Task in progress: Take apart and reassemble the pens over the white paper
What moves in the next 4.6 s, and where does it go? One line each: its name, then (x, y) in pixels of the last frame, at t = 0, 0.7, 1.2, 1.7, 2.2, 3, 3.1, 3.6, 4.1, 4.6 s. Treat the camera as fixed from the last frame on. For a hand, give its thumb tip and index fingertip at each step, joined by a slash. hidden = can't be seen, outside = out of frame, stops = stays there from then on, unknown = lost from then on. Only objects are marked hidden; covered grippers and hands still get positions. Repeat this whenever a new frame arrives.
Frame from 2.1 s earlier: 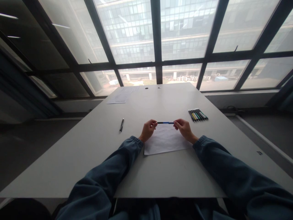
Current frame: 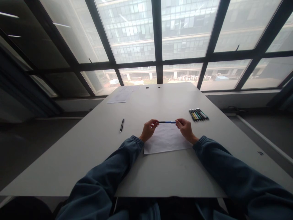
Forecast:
left hand: (159, 123)/(159, 122) (157, 122)/(157, 128) (159, 123)/(158, 120) (158, 123)/(159, 123) (158, 122)/(158, 125) (157, 122)/(156, 129) (157, 122)/(156, 129) (157, 122)/(156, 129) (155, 120)/(158, 125) (159, 123)/(159, 122)

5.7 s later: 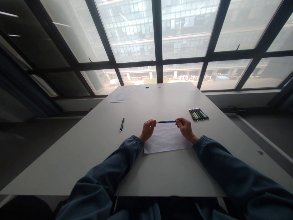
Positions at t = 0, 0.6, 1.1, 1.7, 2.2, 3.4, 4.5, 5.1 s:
small pen tip cone: (155, 122) (157, 123) (157, 127) (155, 129) hidden hidden (155, 129) (155, 129)
left hand: (155, 121)/(154, 128) (157, 123)/(157, 123) (157, 126)/(157, 128) (158, 129)/(155, 131) (162, 126)/(161, 121) (158, 123)/(159, 124) (156, 122)/(157, 122) (158, 124)/(159, 124)

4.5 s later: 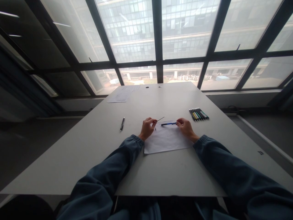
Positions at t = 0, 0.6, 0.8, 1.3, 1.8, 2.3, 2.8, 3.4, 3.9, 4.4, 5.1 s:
thin pen refill: (158, 120) (162, 122) (165, 124) (167, 126) (168, 127) (170, 128) (170, 128) (170, 128) (170, 127) (168, 126) (168, 126)
left hand: (156, 122)/(157, 122) (159, 124)/(159, 124) (160, 125)/(160, 126) (161, 127)/(161, 127) (160, 130)/(161, 131) (155, 121)/(157, 117) (157, 122)/(158, 122) (160, 129)/(160, 129) (160, 132)/(159, 132) (159, 127)/(159, 127) (159, 127)/(160, 127)
right hand: (176, 122)/(176, 122) (177, 123)/(177, 124) (177, 120)/(176, 120) (173, 125)/(173, 127) (176, 127)/(176, 128) (182, 121)/(179, 120) (183, 120)/(180, 119) (175, 127)/(175, 129) stops

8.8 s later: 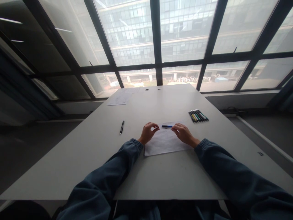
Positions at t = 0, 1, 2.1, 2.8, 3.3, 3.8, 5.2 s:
thin pen refill: (167, 128) (166, 131) (157, 122) (158, 123) hidden hidden hidden
left hand: (160, 129)/(158, 128) (163, 132)/(163, 131) (154, 123)/(155, 125) (155, 124)/(155, 125) (159, 127)/(160, 128) (160, 128)/(160, 125) (161, 130)/(161, 128)
right hand: (173, 129)/(172, 131) (171, 131)/(170, 133) (176, 126)/(174, 126) (178, 125)/(176, 124) (175, 127)/(172, 127) (174, 128)/(171, 127) (174, 129)/(171, 130)

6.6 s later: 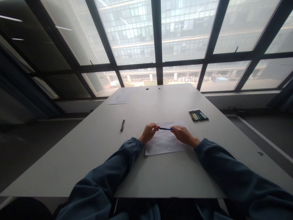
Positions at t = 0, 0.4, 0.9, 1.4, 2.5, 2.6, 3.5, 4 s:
left hand: (160, 126)/(158, 132) (161, 129)/(160, 129) (160, 127)/(159, 127) (160, 128)/(159, 128) (161, 128)/(161, 127) (162, 129)/(162, 125) (161, 128)/(160, 128) (160, 127)/(159, 133)

